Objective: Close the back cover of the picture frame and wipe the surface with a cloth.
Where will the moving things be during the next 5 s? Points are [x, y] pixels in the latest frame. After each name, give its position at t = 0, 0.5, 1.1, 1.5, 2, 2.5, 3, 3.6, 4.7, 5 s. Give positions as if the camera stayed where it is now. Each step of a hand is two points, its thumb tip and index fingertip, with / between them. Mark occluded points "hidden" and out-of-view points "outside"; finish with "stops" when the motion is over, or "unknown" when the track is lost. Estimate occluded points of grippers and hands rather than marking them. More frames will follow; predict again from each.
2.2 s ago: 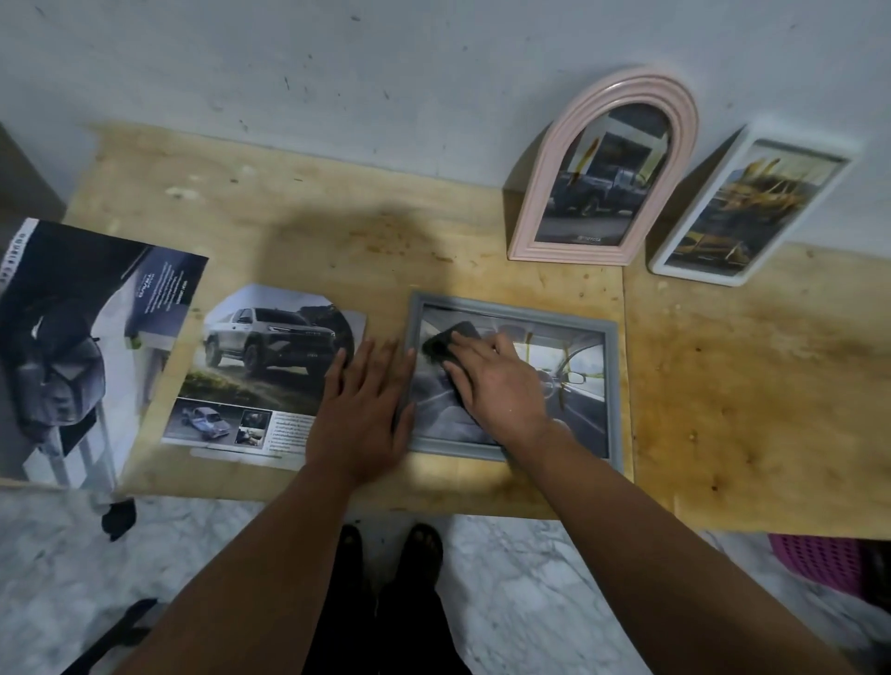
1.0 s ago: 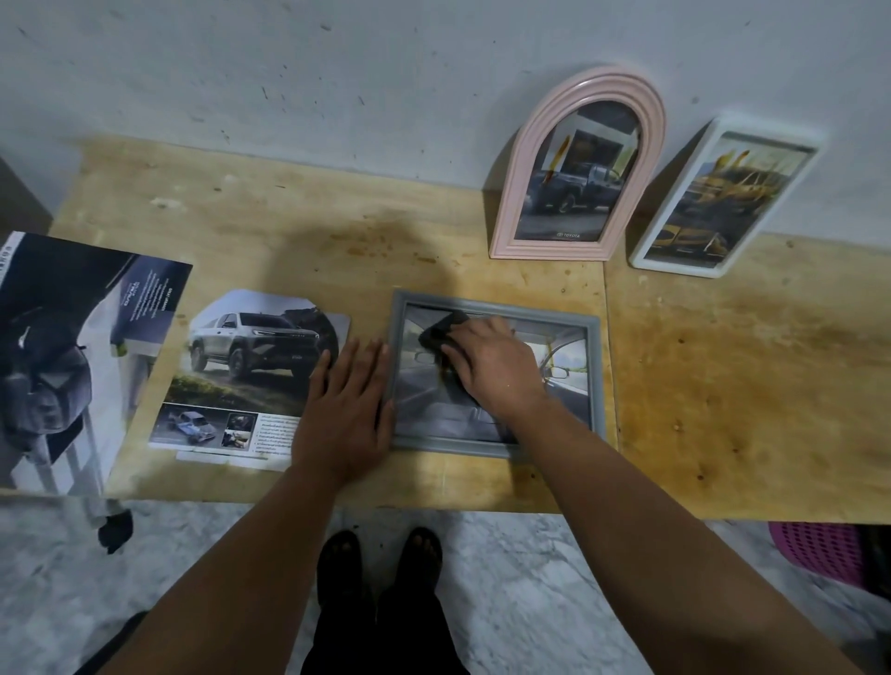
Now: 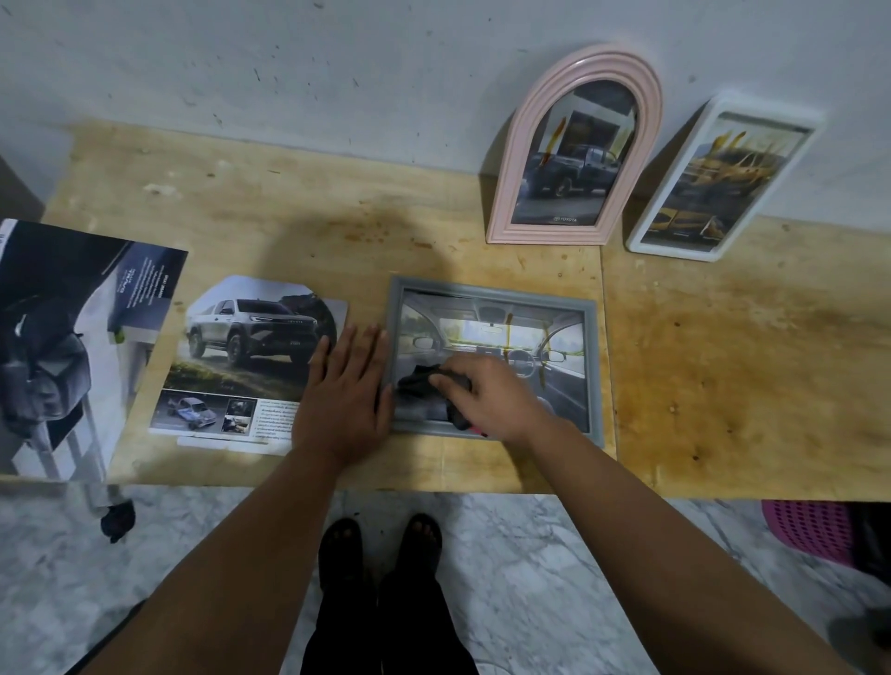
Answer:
dark gray and red cloth: [430, 387] [437, 314] [434, 377] [451, 382] [426, 327] [419, 393] [508, 306] [496, 364] [537, 332] [535, 353]
left hand: [388, 383]/[378, 334] [387, 384]/[378, 334] [386, 384]/[377, 333] [387, 384]/[378, 334] [385, 382]/[377, 334] [383, 384]/[378, 336] [384, 386]/[378, 334] [384, 388]/[376, 338] [445, 432]/[412, 339] [444, 430]/[414, 339]
right hand: [438, 376]/[439, 391] [447, 330]/[445, 319] [448, 382]/[446, 378] [459, 357]/[474, 382] [429, 352]/[425, 340] [430, 407]/[423, 395] [528, 306]/[522, 297] [511, 367]/[509, 369] [545, 362]/[541, 335] [546, 379]/[541, 357]

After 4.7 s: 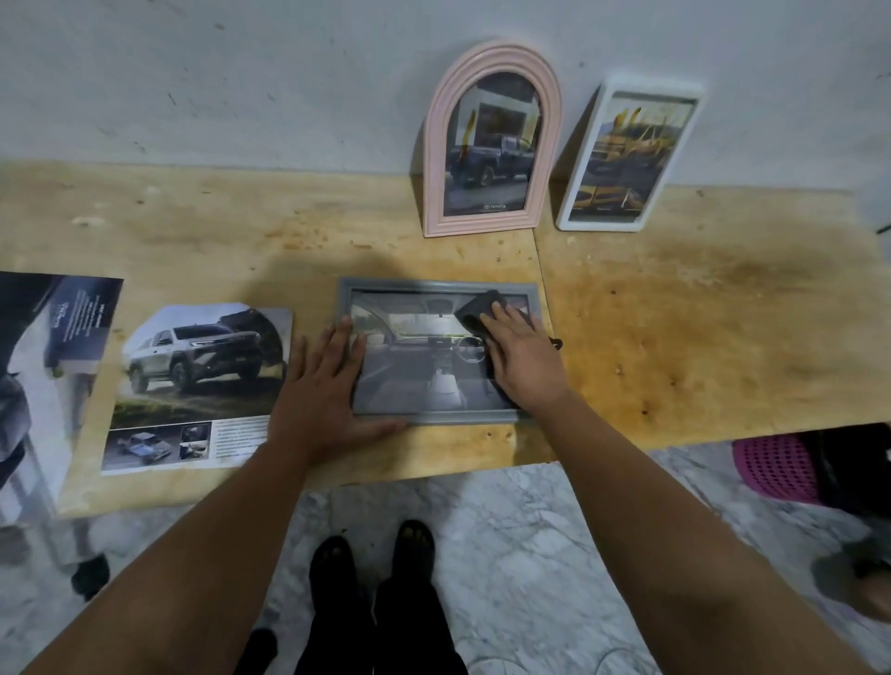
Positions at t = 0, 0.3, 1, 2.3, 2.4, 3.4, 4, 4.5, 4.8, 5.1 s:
dark gray and red cloth: [480, 315] [480, 334] [473, 334] [503, 308] [512, 292] [493, 382] [506, 352] [413, 395] [396, 358] [442, 284]
left hand: [400, 419]/[360, 336] [400, 418]/[362, 336] [400, 419]/[360, 336] [402, 418]/[360, 335] [401, 419]/[359, 335] [401, 417]/[360, 335] [401, 418]/[359, 335] [401, 418]/[358, 337] [400, 421]/[360, 336] [402, 422]/[345, 322]
right hand: [491, 342]/[486, 318] [493, 357]/[488, 337] [498, 314]/[480, 306] [530, 284]/[516, 302] [529, 282]/[522, 283] [504, 359]/[489, 351] [512, 366]/[505, 345] [415, 408]/[406, 391] [420, 335]/[406, 330] [456, 282]/[449, 268]

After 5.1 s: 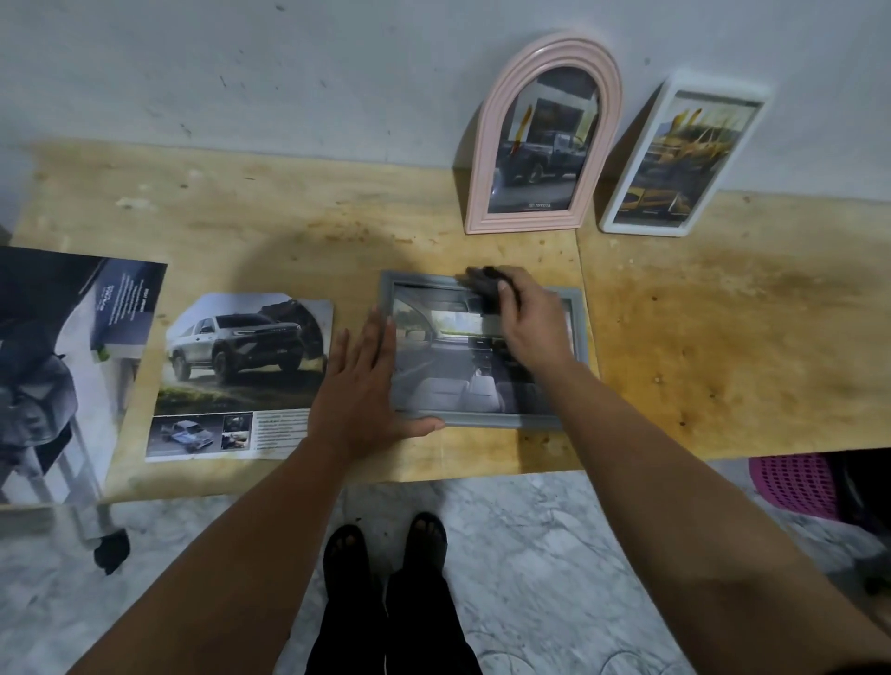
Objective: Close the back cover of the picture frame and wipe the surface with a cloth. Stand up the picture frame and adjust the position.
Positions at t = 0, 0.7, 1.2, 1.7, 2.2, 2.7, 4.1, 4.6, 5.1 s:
dark gray and red cloth: [487, 284] [460, 379] [655, 374] [663, 360] [668, 368] stops
gray rectangular picture frame: [483, 351] [483, 351] [483, 351] [484, 351] [486, 351] [482, 352] [307, 153] [309, 126] [304, 128]
left hand: [443, 422]/[388, 319] [442, 420]/[388, 317] [428, 361]/[397, 318] [401, 355]/[389, 327] [388, 355]/[380, 334] [385, 345]/[388, 347] [151, 135]/[161, 138] [184, 122]/[176, 107] [333, 172]/[343, 171]
right hand: [504, 283]/[496, 268] [472, 353]/[458, 350] [689, 371]/[690, 365] [631, 381]/[643, 392] [643, 392]/[646, 413] [590, 376]/[595, 372] [436, 180]/[435, 176] [424, 170]/[434, 155] [502, 224]/[515, 211]

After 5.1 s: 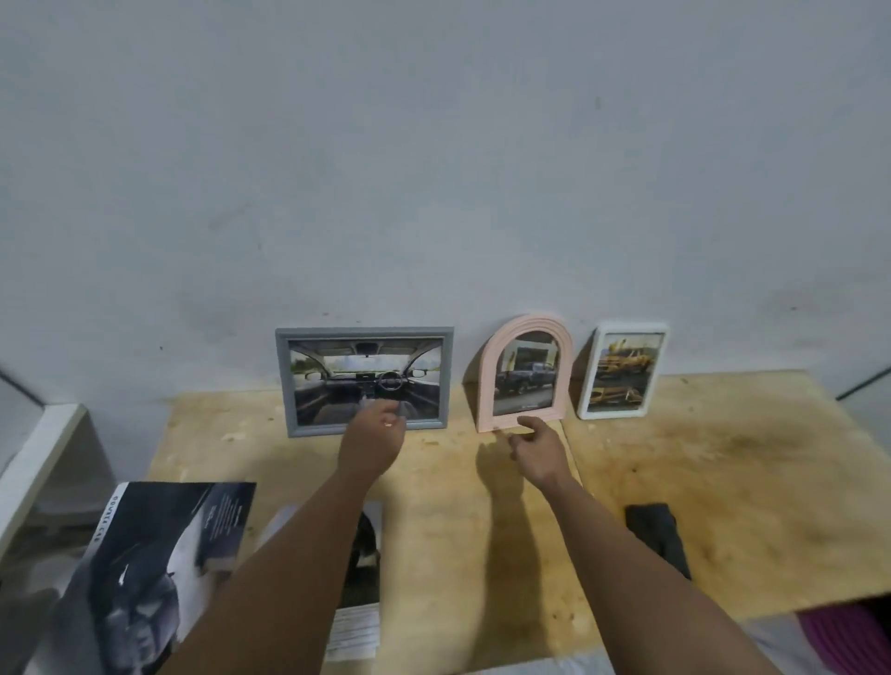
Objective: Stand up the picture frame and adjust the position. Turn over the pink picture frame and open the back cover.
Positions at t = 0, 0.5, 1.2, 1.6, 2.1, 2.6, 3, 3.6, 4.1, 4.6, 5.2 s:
pink arched picture frame: [525, 373] [528, 370] [527, 372] [523, 401] [527, 506] [485, 556] [484, 557] [487, 562] [489, 569] stops
brown arched backing board: hidden hidden hidden hidden [527, 493] [486, 554] [485, 556] [487, 560] [490, 566] [497, 567] [538, 470]
arched dark truck picture with white back: [525, 374] [528, 373] [527, 375] [522, 402] hidden hidden hidden hidden hidden hidden [486, 570]
left hand: [395, 419]/[399, 414] [493, 399]/[470, 386] [493, 388]/[492, 384] [490, 407]/[488, 407] [508, 542]/[509, 529] [495, 635]/[502, 614] [469, 639]/[433, 559] [465, 636]/[415, 541] [463, 640]/[414, 538] [461, 641]/[411, 540] [440, 588]/[414, 541]
right hand: [507, 436]/[515, 423] [571, 378]/[578, 372] [565, 382]/[581, 362] [571, 415]/[566, 402] [584, 470]/[570, 486] [561, 548]/[552, 548] [548, 546]/[553, 546] [519, 553]/[555, 554] [530, 573]/[556, 561] [564, 556]/[557, 567] [606, 474]/[591, 474]

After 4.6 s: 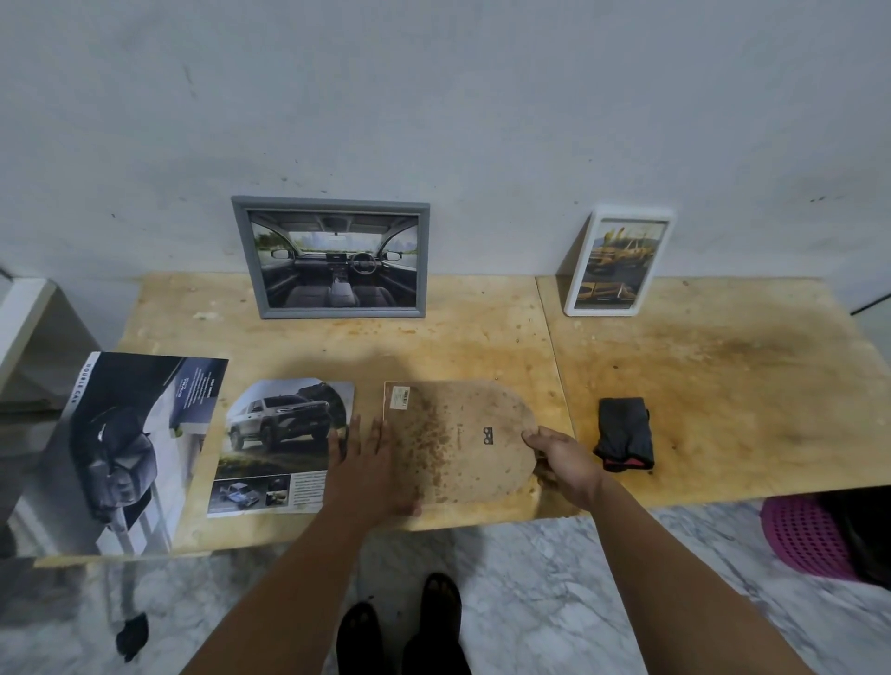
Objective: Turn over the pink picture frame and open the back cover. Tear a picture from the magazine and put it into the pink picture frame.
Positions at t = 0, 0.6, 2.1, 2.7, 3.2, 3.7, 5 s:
brown arched backing board: [459, 441] [511, 357] [504, 342] stops
arched dark truck picture with white back: hidden [450, 445] [452, 443] [463, 442] [467, 441] [493, 431] [149, 455]
left hand: [421, 503]/[379, 416] [404, 458]/[382, 417] [391, 452]/[385, 427] [395, 452]/[392, 442] [394, 462]/[391, 440] [390, 449]/[388, 442] [48, 499]/[25, 504]
right hand: [527, 435]/[519, 443] [580, 362]/[565, 363] [513, 439]/[515, 435] [515, 443]/[523, 436] [528, 437]/[528, 443] [562, 427]/[556, 432] [185, 399]/[193, 379]

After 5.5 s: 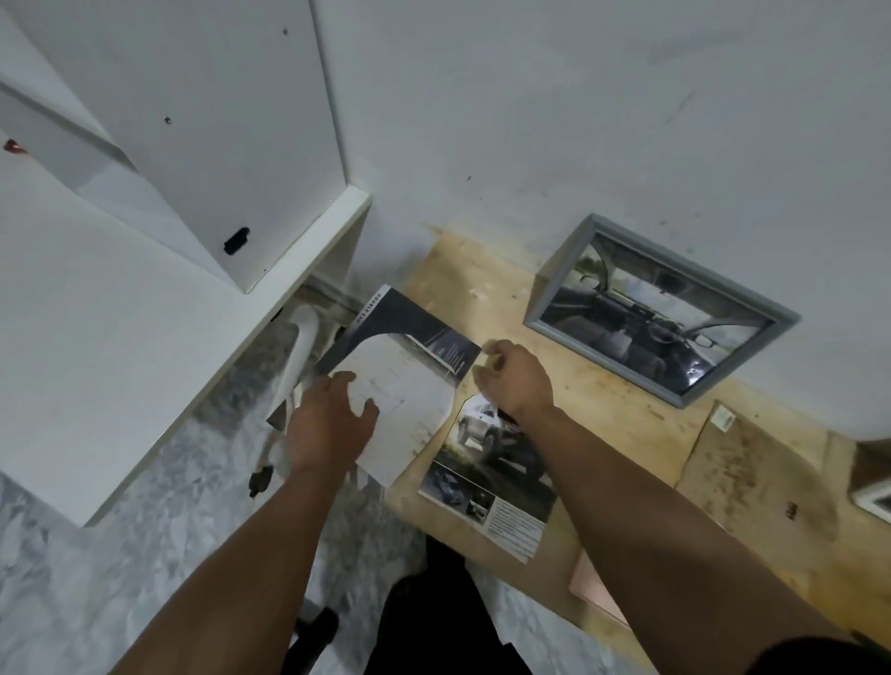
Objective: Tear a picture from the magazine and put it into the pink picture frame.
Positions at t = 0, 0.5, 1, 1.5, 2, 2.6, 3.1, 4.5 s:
brown arched backing board: [759, 488] [759, 488] [759, 488] [759, 488] [759, 488] [759, 488] [760, 490] [714, 535]
white pickup truck magazine cutout: [494, 472] [499, 478] [522, 488] [657, 474] [685, 570] [674, 579] [686, 586] [672, 601]
left hand: [372, 400]/[353, 378] [467, 471]/[469, 435] [477, 467]/[473, 445] [574, 454]/[543, 443] [639, 536]/[635, 526] [620, 539]/[610, 527] [627, 518]/[611, 505] [620, 510]/[610, 512]
right hand: [479, 369]/[485, 353] [527, 452]/[540, 421] [583, 439]/[583, 457] [767, 498]/[770, 503] [744, 605]/[761, 621] [720, 619]/[736, 625] [827, 577]/[822, 575] [837, 624]/[835, 605]

